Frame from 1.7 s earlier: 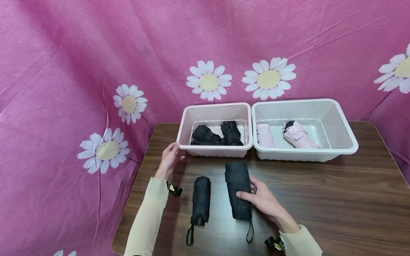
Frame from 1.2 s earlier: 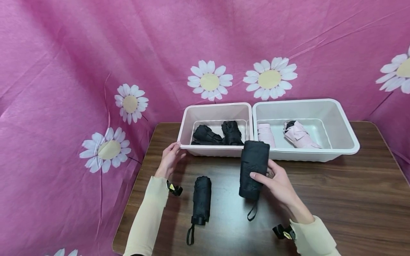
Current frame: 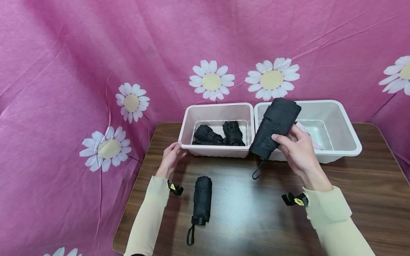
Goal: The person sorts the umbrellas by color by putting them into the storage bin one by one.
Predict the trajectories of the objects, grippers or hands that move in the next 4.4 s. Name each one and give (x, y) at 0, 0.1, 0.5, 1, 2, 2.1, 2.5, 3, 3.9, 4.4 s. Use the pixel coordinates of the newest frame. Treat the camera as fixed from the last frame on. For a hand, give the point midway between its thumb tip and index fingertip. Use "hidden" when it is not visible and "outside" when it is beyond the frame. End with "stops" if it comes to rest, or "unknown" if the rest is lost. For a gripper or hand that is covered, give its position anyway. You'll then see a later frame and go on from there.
black folded umbrella: (275, 129) (274, 127) (266, 120) (256, 120) (251, 120) (251, 120) (240, 133) stops
right hand: (281, 129) (279, 126) (272, 120) (263, 120) (259, 118) (259, 116) (255, 119) (248, 121) (214, 179) (209, 189)

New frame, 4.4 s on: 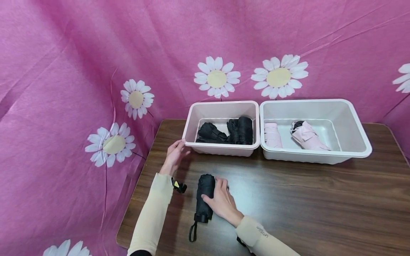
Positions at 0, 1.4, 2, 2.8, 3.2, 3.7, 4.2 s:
black folded umbrella: (205, 197) (212, 199) (214, 200) (215, 199) (218, 199) (221, 194) (225, 191)
right hand: (213, 188) (217, 201) (220, 207) (220, 206) (222, 205) (225, 200) (229, 196)

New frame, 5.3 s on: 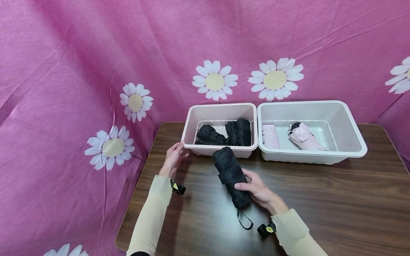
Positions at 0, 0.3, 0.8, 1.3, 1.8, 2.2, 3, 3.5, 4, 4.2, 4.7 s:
black folded umbrella: (232, 177) (236, 172) (244, 163) (251, 151) (258, 139) (262, 130) (256, 118) (251, 117) (244, 118) (243, 119) (239, 119)
right hand: (236, 181) (241, 177) (250, 169) (257, 157) (262, 143) (269, 133) (264, 121) (258, 119) (250, 121) stops

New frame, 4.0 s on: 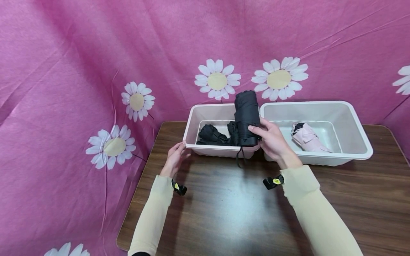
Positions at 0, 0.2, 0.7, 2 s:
black folded umbrella: (247, 119) (245, 119) (242, 119) (225, 134)

